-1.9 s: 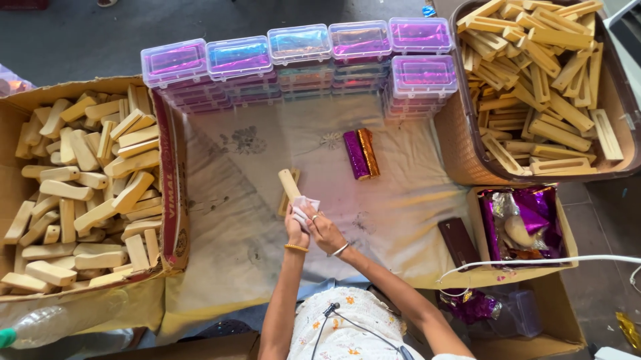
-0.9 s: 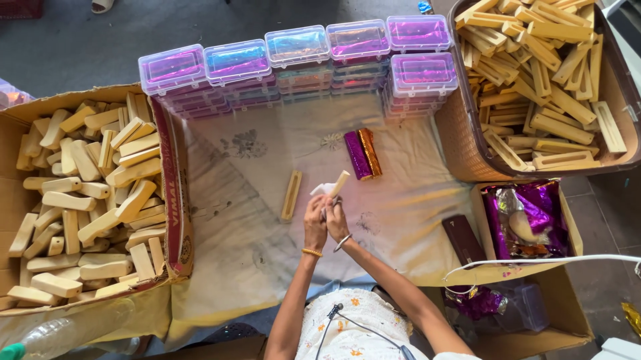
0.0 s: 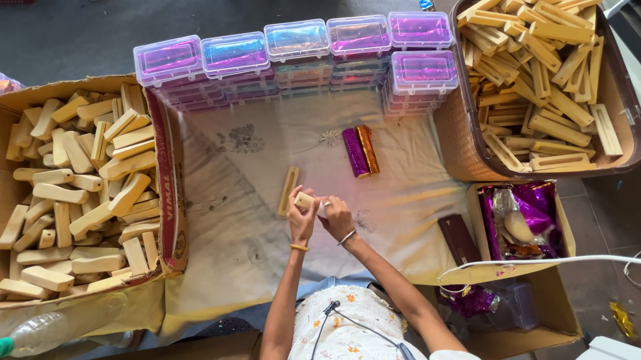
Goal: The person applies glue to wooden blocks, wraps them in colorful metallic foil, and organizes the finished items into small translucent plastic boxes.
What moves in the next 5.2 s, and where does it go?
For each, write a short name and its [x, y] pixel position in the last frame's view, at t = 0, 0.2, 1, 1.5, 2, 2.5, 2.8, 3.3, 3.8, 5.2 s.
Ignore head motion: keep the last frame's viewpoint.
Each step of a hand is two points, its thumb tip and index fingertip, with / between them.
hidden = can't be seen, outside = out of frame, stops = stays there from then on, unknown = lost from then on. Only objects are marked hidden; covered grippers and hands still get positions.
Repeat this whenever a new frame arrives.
solid wooden block: [306, 202] [303, 206] [334, 220] [326, 212] [357, 200] [327, 198] [321, 204] [322, 200] [325, 198] [333, 189]
slotted wooden block: [288, 191] [288, 191] [288, 191] [288, 191] [287, 187] [319, 205] [323, 209] [322, 206] [325, 203] [331, 196]
small white cloth: [324, 208] [317, 214] [341, 210] [407, 197] stops
left hand: [318, 198]/[303, 187] [311, 197]/[307, 194] [347, 224]/[343, 218] [310, 202]/[310, 199] [289, 208]/[275, 193] [298, 211]/[278, 198] [308, 206]/[320, 202] unknown
right hand: [316, 208]/[324, 197] [311, 219]/[319, 204] [347, 197]/[345, 217] [348, 206]/[365, 182] [352, 216]/[363, 206] [340, 208]/[338, 193] [336, 208]/[330, 198] [338, 206]/[332, 193] [338, 205]/[334, 192] [513, 213]/[525, 206]

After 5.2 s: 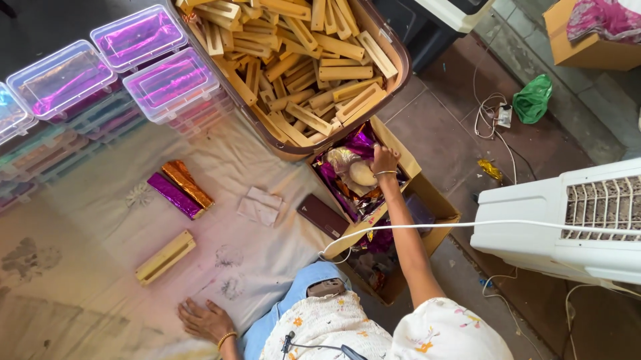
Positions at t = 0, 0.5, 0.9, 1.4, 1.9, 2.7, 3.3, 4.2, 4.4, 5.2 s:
orange and silver foil sheet: hidden hidden hidden hidden hidden [381, 136] [377, 138] [442, 282] [465, 335] [129, 279]
stack of purple foil sheets: [356, 172] [358, 169] [359, 168] [359, 168] [359, 168] [354, 164] [354, 169] [370, 178] stops
left hand: [206, 298]/[185, 297] [208, 298]/[187, 296] [209, 298]/[188, 297] [208, 299]/[187, 297] [207, 297]/[186, 296] [366, 178]/[368, 163] [359, 184]/[361, 183] [329, 216]/[325, 199] [274, 243]/[273, 233] [145, 314]/[173, 290]
right hand: [368, 159]/[374, 148] [369, 140]/[379, 134] [377, 135]/[380, 125] [381, 128]/[384, 127] [385, 125]/[386, 126] [379, 136]/[379, 132] [390, 131]/[392, 128] [543, 311]/[536, 317] [436, 340]/[434, 346] [205, 290]/[192, 290]

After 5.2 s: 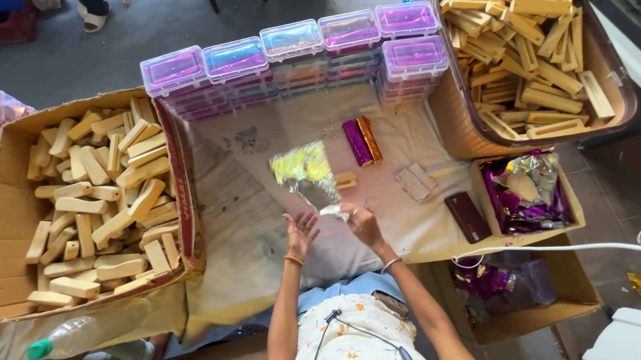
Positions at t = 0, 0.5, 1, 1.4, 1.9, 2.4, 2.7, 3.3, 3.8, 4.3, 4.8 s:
solid wooden block: [344, 178] [344, 178] [344, 178] [344, 178] [344, 178] [344, 178] [344, 178] [318, 180] [319, 184] [349, 179] [318, 175]
slotted wooden block: [345, 184] [345, 184] [345, 184] [345, 184] [345, 184] [345, 184] [345, 184] [318, 185] [319, 188] [349, 182] [317, 178]
orange and silver foil sheet: [306, 177] [321, 184] [324, 181] [306, 198] [305, 195] [299, 205] [303, 208] [277, 200] [278, 201] [309, 197] [321, 197]
left hand: [286, 214]/[305, 211] [296, 207]/[297, 203] [306, 206]/[317, 209] [294, 207]/[304, 203] [295, 211]/[294, 216] [314, 211]/[302, 192] [316, 220]/[294, 201] [299, 216]/[269, 208] [300, 216]/[269, 208] [326, 211]/[301, 195] [336, 213]/[323, 191]
right hand: [349, 215]/[344, 208] [362, 212]/[359, 208] [355, 214]/[349, 213] [348, 209]/[344, 203] [341, 216]/[339, 211] [334, 228]/[330, 223] [341, 199]/[334, 191] [337, 193]/[331, 179] [337, 197]/[331, 183] [361, 198]/[362, 184] [335, 187]/[332, 175]

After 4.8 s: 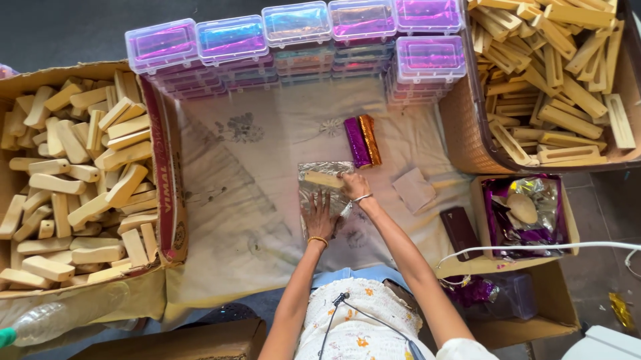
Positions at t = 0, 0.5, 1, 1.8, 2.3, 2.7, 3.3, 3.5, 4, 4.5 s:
orange and silver foil sheet: [324, 197] [327, 202] [328, 203] [330, 209] [332, 213] [335, 211] [336, 209] stops
left hand: [339, 214]/[327, 191] [345, 222]/[327, 196] [351, 229]/[330, 199] [349, 228]/[334, 201] [316, 190]/[310, 170] [316, 183]/[322, 177] [322, 183]/[322, 180] [326, 193]/[324, 178] [319, 183]/[319, 180] [319, 182]/[322, 178]

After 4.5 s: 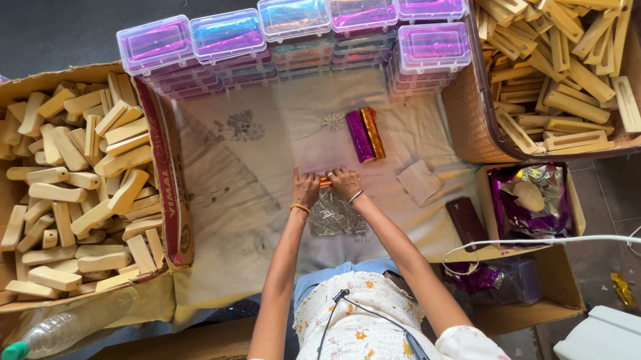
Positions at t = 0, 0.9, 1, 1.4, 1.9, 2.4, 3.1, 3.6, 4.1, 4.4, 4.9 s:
orange and silver foil sheet: [335, 206] [333, 205] [333, 204] [331, 200] [328, 195] [328, 189] [331, 203] [333, 207] [332, 193] [331, 151] [353, 128]
left hand: [315, 182]/[318, 178] [318, 184]/[320, 180] [317, 183]/[319, 179] [321, 187]/[317, 180] [325, 195]/[320, 182] [325, 198]/[319, 182] [322, 201]/[318, 195] [327, 214]/[316, 196] [332, 224]/[292, 209] [336, 223]/[301, 204] [341, 236]/[311, 209]
right hand: [331, 185]/[328, 173] [325, 189]/[327, 175] [326, 188]/[328, 175] [326, 189]/[329, 174] [326, 193]/[328, 177] [333, 186]/[331, 175] [334, 203]/[334, 188] [342, 209]/[342, 194] [343, 206]/[344, 191] [340, 165]/[332, 155] [344, 157]/[351, 134]

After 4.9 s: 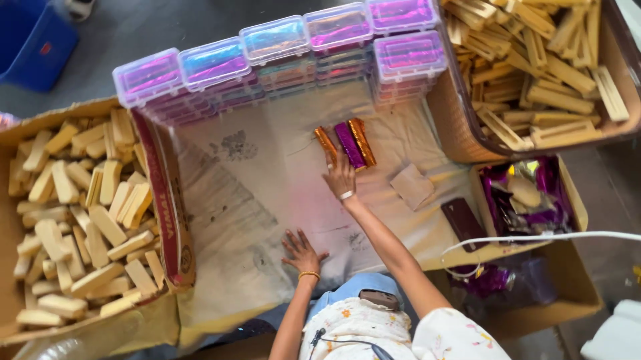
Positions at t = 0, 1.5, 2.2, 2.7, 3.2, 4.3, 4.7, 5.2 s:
orange and silver foil sheet: [327, 146] [296, 161] [296, 161] [296, 161] [296, 161] [296, 161] [296, 161] [283, 157]
empty clear plastic box: hidden hidden [557, 294] outside [285, 211] [261, 199] stops
right hand: [324, 174]/[328, 152] [445, 242]/[448, 243] [529, 321]/[534, 324] outside [296, 213]/[302, 211] [302, 174]/[302, 168] [300, 160]/[308, 157] [294, 171]/[303, 163]

